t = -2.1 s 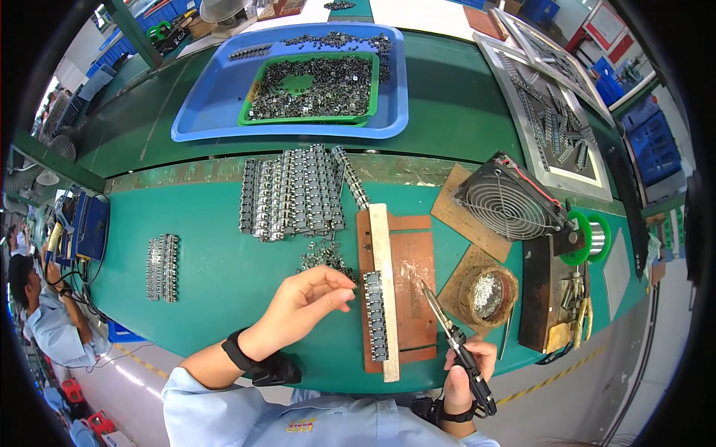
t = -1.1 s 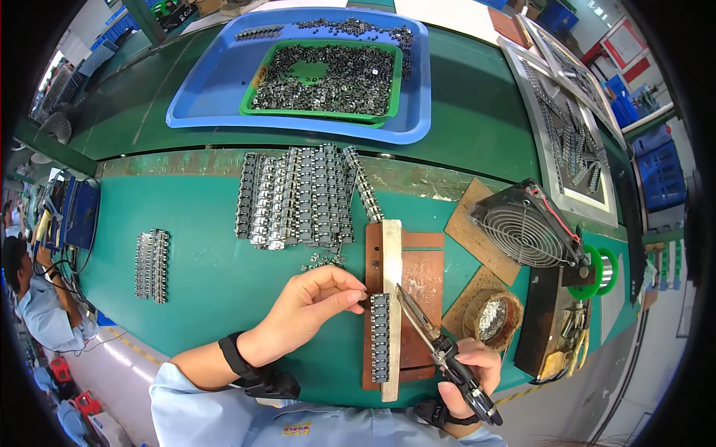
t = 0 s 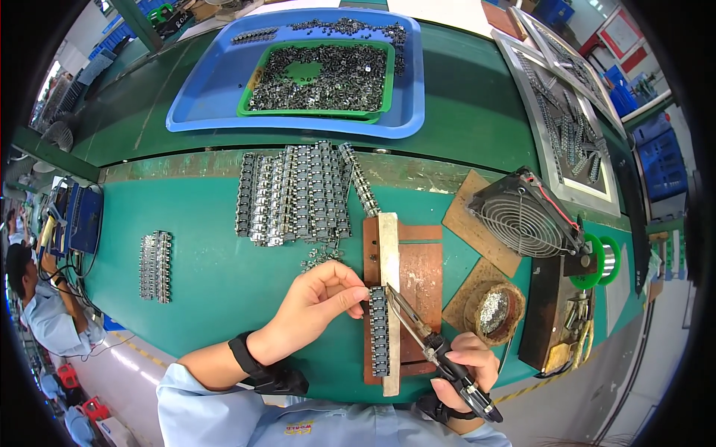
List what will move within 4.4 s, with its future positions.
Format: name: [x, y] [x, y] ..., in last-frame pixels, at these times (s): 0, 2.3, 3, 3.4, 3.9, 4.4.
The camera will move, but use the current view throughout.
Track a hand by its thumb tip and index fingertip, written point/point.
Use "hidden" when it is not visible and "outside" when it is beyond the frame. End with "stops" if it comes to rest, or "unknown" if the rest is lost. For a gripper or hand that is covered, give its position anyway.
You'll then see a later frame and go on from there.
black soldering iron: [440, 353] [428, 353] [428, 354] [429, 354] [471, 369] [508, 378]
left hand: [360, 292]/[359, 289] [364, 296]/[361, 293] [365, 297]/[362, 292] [365, 295]/[362, 291] [363, 293]/[363, 290] [327, 297]/[328, 288]
right hand: [425, 379]/[454, 354] [418, 382]/[443, 357] [421, 384]/[445, 358] [420, 384]/[443, 358] [451, 399]/[485, 377] [495, 397]/[513, 387]

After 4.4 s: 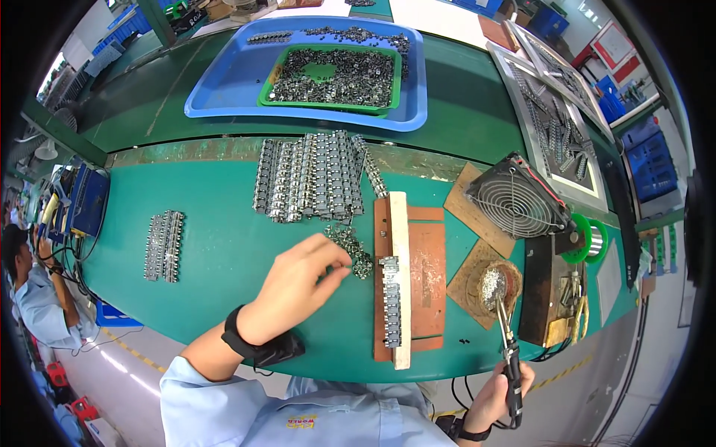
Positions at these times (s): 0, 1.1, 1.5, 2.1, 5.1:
black soldering iron: [510, 356] [461, 335] [459, 335] [455, 337] hidden
left hand: [340, 272]/[341, 262] [371, 277]/[368, 272] [369, 278]/[368, 273] [367, 280]/[364, 275] [376, 281]/[379, 287]
right hand: [499, 376]/[515, 366] [446, 364]/[478, 347] [446, 365]/[478, 347] [443, 375]/[472, 351] unknown

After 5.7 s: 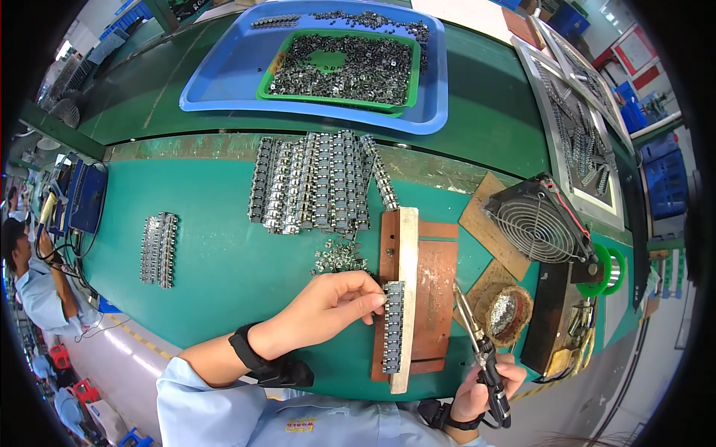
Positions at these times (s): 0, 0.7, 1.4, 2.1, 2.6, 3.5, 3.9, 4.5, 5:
black soldering iron: [486, 355] [482, 352] [477, 355] [474, 356] [465, 361] [448, 370] [439, 368] stops
left hand: [380, 300]/[382, 305] [356, 301]/[356, 292] [366, 302]/[364, 298] [371, 310]/[367, 304] [372, 311]/[369, 306] [374, 310]/[373, 307] stops
right hand: [477, 388]/[500, 364] [473, 385]/[495, 362] [464, 387]/[491, 367] [456, 390]/[487, 369] unknown

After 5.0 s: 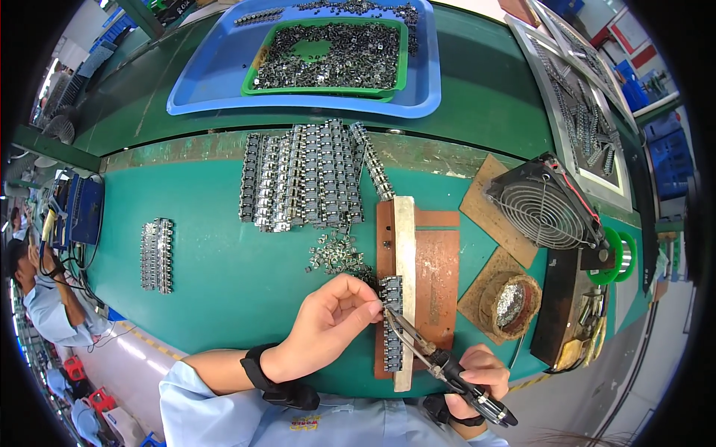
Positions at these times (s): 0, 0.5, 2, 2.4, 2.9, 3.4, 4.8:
black soldering iron: [444, 367] [452, 368] [473, 356] [468, 358] [467, 358] hidden [445, 366]
tiny metal component: hidden hidden [368, 311] [375, 311] [377, 312] stops
right hand: [440, 396]/[468, 372] [442, 397]/[471, 373] [462, 391]/[488, 365] stops

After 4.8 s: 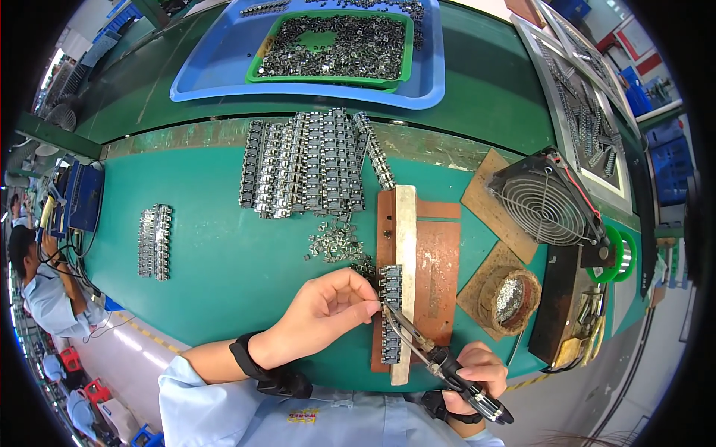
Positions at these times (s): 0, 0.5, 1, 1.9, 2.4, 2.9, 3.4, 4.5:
black soldering iron: [443, 361] [448, 364] [444, 365] [482, 362] [475, 358] [470, 359] stops
tiny metal component: hidden hidden hidden hidden [331, 261] [365, 307] [368, 313] [378, 316]
right hand: [435, 393]/[463, 371] [444, 397]/[474, 372] [441, 398]/[468, 372] [463, 383]/[493, 366] [452, 383]/[484, 367] [446, 382]/[479, 368] [446, 382]/[479, 369] [442, 386]/[478, 374]

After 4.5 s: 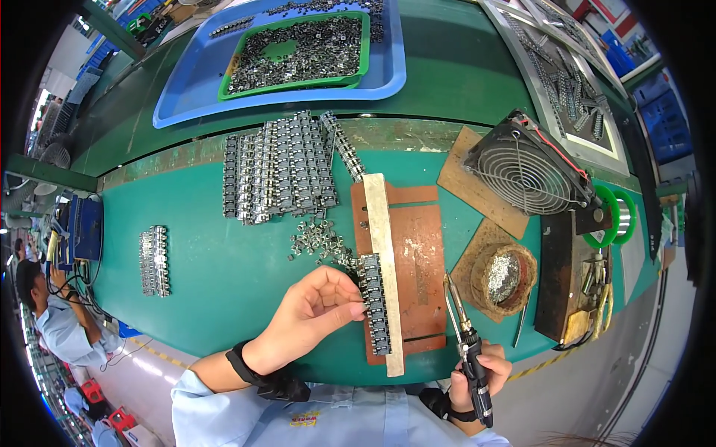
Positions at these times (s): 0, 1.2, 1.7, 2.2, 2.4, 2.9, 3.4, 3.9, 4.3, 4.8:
black soldering iron: [470, 348] [437, 361] [442, 362] [440, 362] [444, 361] [467, 342] [471, 343] [470, 342] [466, 344] [462, 342]
tiny metal component: hidden hidden hidden hidden hidden hidden hidden [319, 261] [354, 309] [363, 316]
right hand: [444, 375]/[481, 359] [429, 391]/[456, 363] [435, 393]/[461, 363] [434, 393]/[459, 363] [434, 394]/[460, 363] [463, 381]/[484, 345] [465, 379]/[486, 344] [465, 377]/[486, 344] [462, 380]/[481, 345] [456, 376]/[477, 349]

